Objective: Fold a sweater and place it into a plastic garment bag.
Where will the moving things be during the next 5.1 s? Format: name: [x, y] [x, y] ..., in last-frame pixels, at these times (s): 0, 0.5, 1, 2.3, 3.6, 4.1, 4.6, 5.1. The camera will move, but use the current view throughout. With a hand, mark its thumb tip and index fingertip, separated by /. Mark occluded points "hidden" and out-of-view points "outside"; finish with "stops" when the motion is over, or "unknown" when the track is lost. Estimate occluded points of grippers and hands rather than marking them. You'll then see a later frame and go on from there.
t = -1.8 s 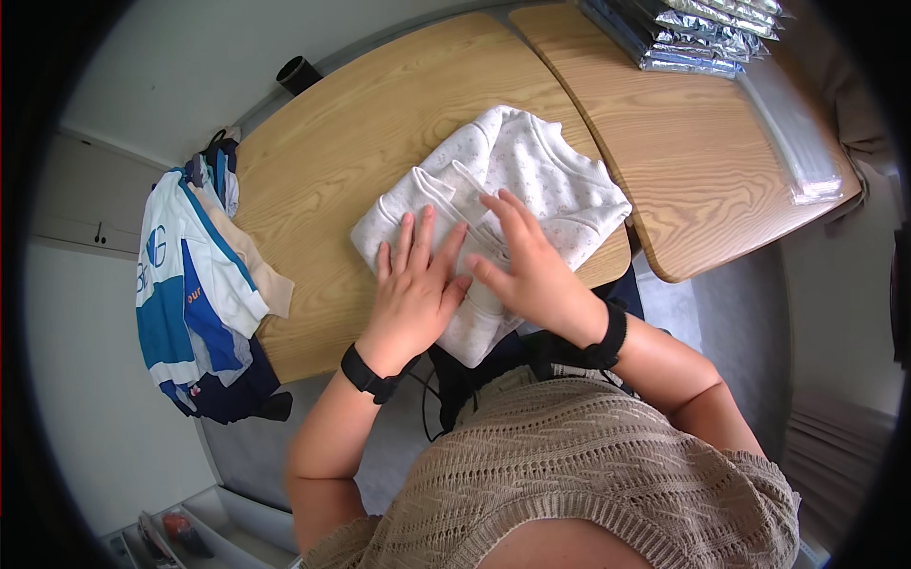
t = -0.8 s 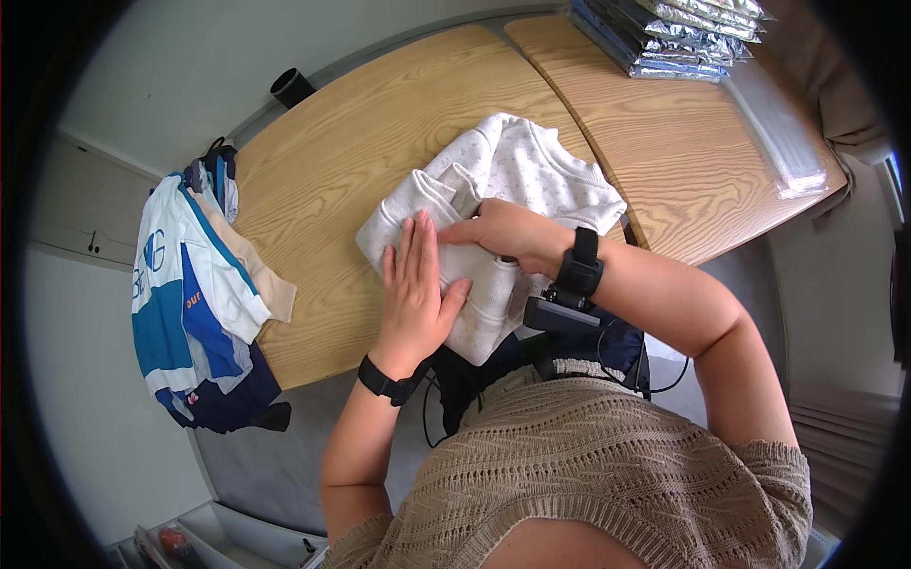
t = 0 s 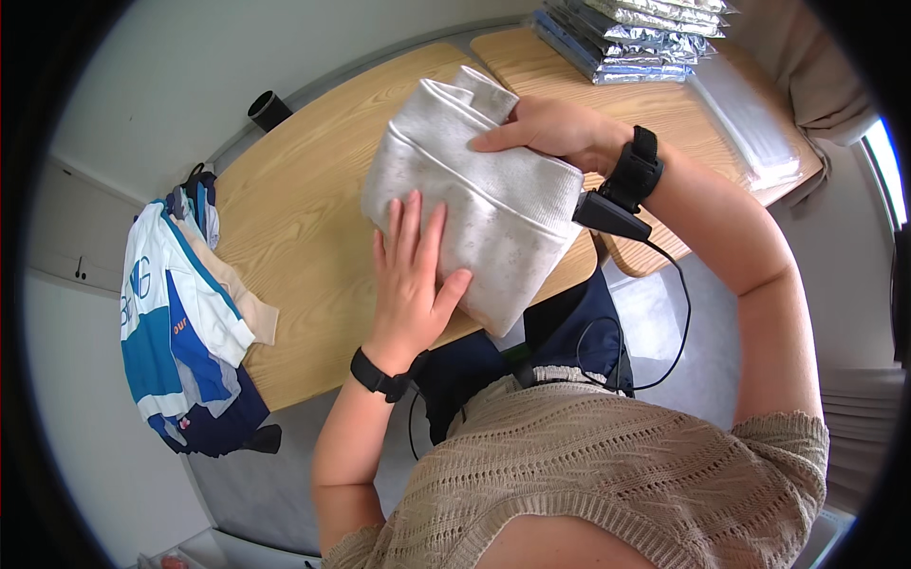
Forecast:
white patterned sweater: [473, 199] [486, 216] [489, 206] [487, 253] [487, 227] [492, 222] stops
left hand: [469, 272]/[433, 204] [498, 252]/[480, 205] [499, 251]/[484, 205] [425, 200]/[407, 205] [421, 322]/[410, 294] [462, 281]/[455, 263] [476, 288]/[467, 268] [474, 293]/[465, 268]
right hand: [468, 144]/[474, 155] [508, 169]/[508, 175] [534, 250]/[533, 211] [558, 195]/[568, 191] [587, 285]/[573, 274] [513, 322]/[485, 301] [498, 302]/[479, 281] [509, 324]/[484, 288]

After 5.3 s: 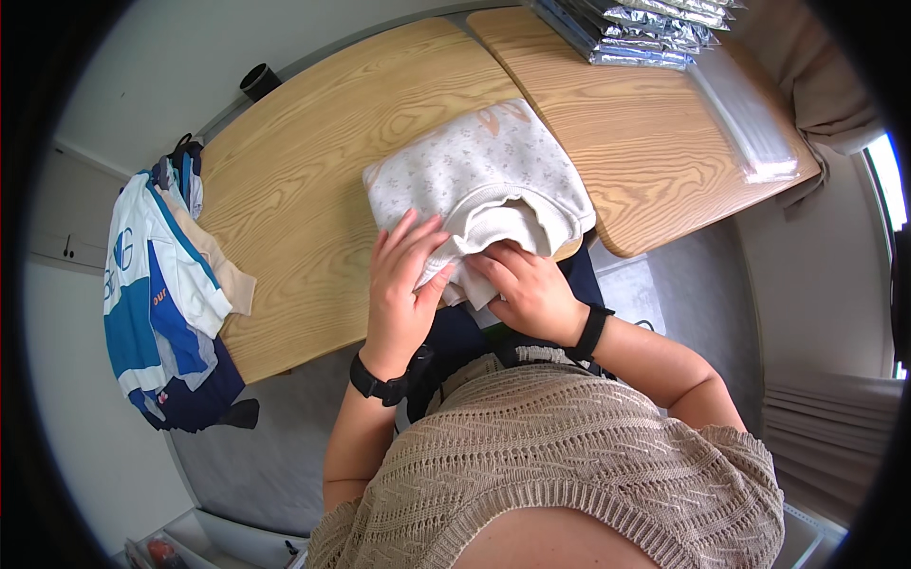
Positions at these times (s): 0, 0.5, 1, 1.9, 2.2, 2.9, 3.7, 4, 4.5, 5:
white patterned sweater: [477, 189] [480, 186] [481, 187] [479, 190] [477, 191] [483, 189] [487, 174] [485, 169] [490, 160] [493, 168]
left hand: [451, 264]/[442, 238] [446, 249]/[439, 219] [451, 261]/[449, 227] [446, 273]/[436, 228] [427, 287]/[391, 265] [439, 292]/[417, 251] [391, 138]/[387, 124] [392, 142]/[388, 127] [404, 154]/[400, 136] [417, 169]/[413, 146]
right hand: [497, 292]/[474, 257] [463, 235]/[460, 219] [473, 229]/[468, 209] [480, 309]/[471, 278] [481, 293]/[473, 276] [506, 298]/[484, 268] [495, 270]/[464, 244] [500, 238]/[490, 237] [465, 193]/[465, 180] [456, 229]/[463, 193]

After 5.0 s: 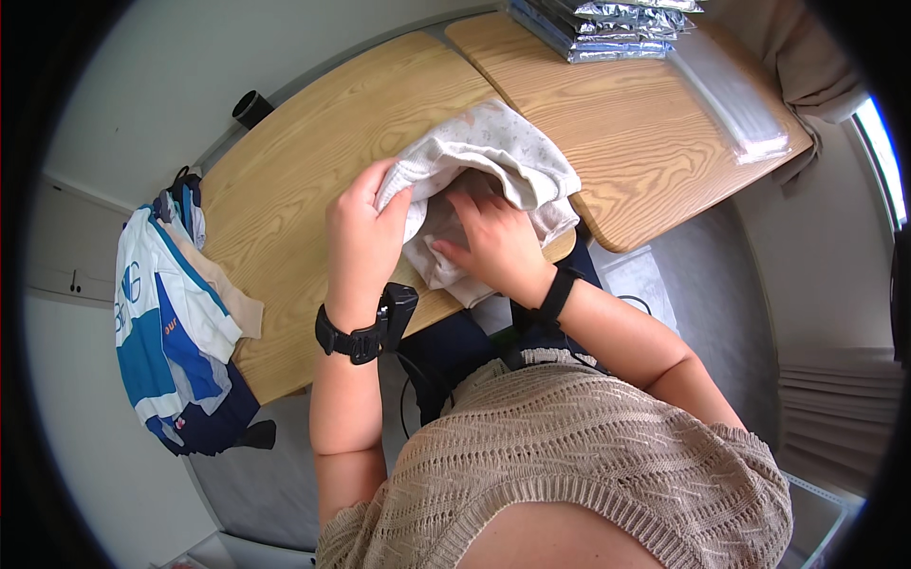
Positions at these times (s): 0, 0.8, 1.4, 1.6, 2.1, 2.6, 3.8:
white patterned sweater: [481, 178] [475, 180] [472, 192] [476, 193] [475, 194] [467, 199] [482, 165]
left hand: [406, 187]/[400, 165] [459, 268]/[485, 223] [452, 292]/[480, 259] [458, 297]/[480, 269] [468, 306]/[483, 273] [459, 304]/[471, 269] [471, 222]/[480, 220]
right hand: [451, 241]/[454, 205] [487, 225]/[481, 202] [583, 170]/[590, 151] [595, 168]/[602, 151] [578, 219]/[577, 180] [514, 232]/[500, 202] [673, 139]/[670, 126]

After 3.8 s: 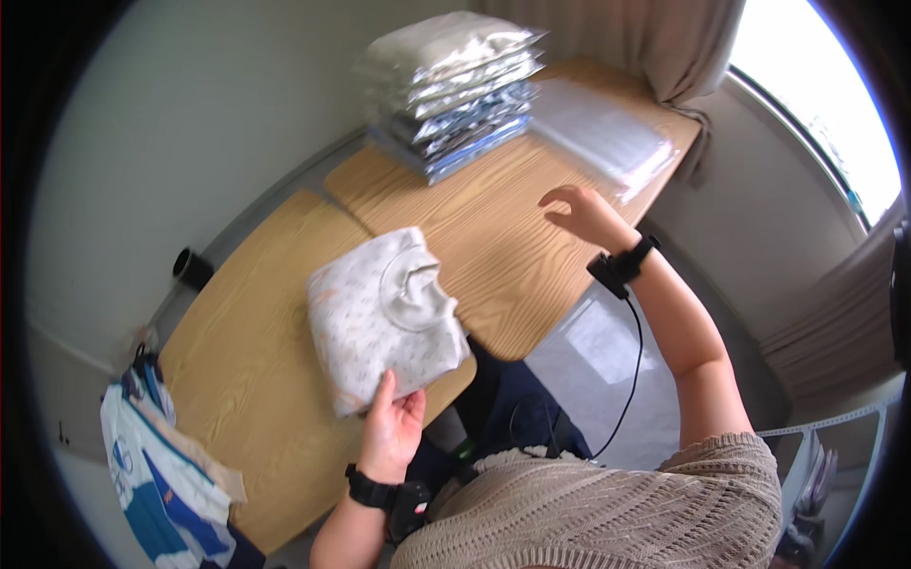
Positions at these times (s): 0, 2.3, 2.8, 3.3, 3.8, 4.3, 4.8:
white patterned sweater: [382, 319] [388, 302] [387, 262] [375, 318] [385, 322] [436, 305] [535, 282]
clear plastic garment bag: hidden [270, 270] [263, 306] [260, 335] [300, 420] [297, 398] [301, 341]
left hand: [386, 373]/[396, 366] [276, 443]/[267, 418] [267, 447]/[266, 428] [276, 444]/[267, 420] [275, 473]/[263, 449] [267, 441]/[257, 417] [299, 406]/[278, 380]
right hand: [551, 218]/[545, 205] [436, 290]/[437, 281] [404, 283]/[419, 291] [390, 315]/[380, 275] [414, 304]/[413, 309] [477, 303]/[459, 300] [585, 295]/[567, 285]

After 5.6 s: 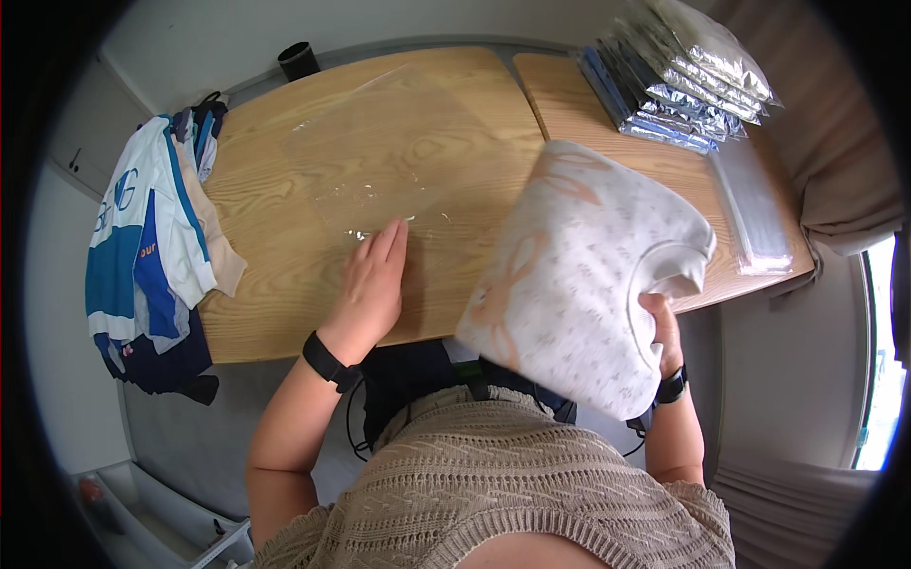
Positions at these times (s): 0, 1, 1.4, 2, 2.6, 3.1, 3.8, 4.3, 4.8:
white patterned sweater: [587, 273] [511, 240] [502, 239] [499, 246] [493, 246] [483, 242] [451, 236] [437, 231] [386, 174]
clear plastic garment bag: [403, 168] [402, 150] [399, 160] [396, 166] [387, 169] [388, 172] [384, 173] [393, 158] [382, 159]
left hand: [388, 274]/[402, 226] [397, 267]/[407, 219] [383, 269]/[375, 269] [386, 279]/[381, 284] [379, 272]/[374, 272] [375, 277]/[368, 283] [438, 352]/[426, 355] [483, 306]/[471, 269] [478, 307]/[447, 257]
right hand: [639, 300]/[612, 285] [551, 243]/[526, 236] [551, 241]/[524, 235] [546, 258]/[532, 246] [541, 258]/[528, 243] [533, 249]/[514, 241] [494, 234]/[467, 234] [468, 238]/[442, 239] [416, 185]/[400, 184]

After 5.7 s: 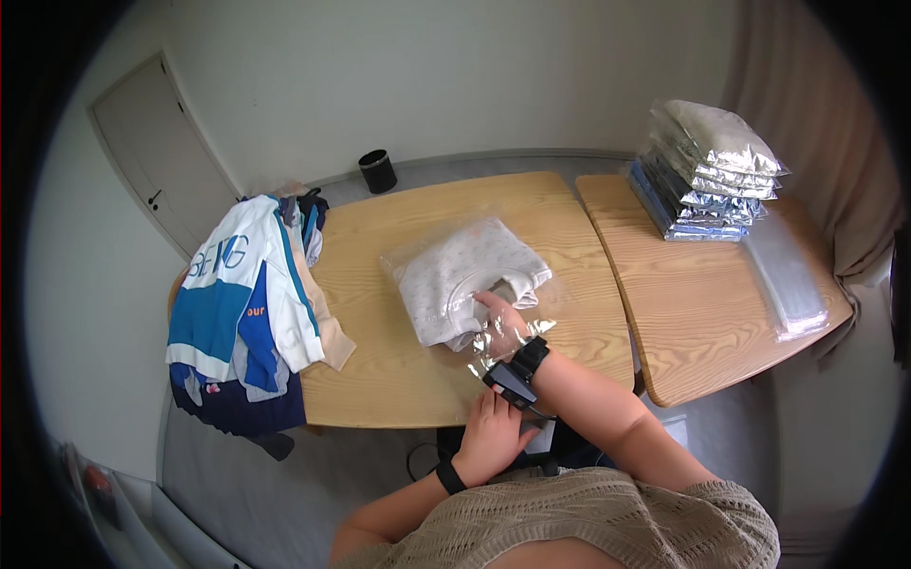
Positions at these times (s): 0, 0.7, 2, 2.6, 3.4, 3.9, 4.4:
white patterned sweater: [467, 277] [462, 271] [480, 300] [482, 304] [498, 303] [528, 285] [540, 334]
clear plastic garment bag: [473, 296] [469, 306] [496, 359] [498, 361] [498, 283] [530, 226] [543, 336]
left hand: [531, 432]/[516, 399] [500, 449]/[497, 442] [417, 374]/[414, 390] [411, 404]/[432, 366] [361, 267]/[388, 275] [400, 224]/[429, 239] [459, 367]/[476, 383]
right hand: [474, 295]/[463, 299] [491, 394]/[470, 388] [570, 327]/[573, 342] [602, 337]/[558, 323] [632, 239]/[596, 244] [663, 214]/[633, 238] [640, 354]/[618, 376]

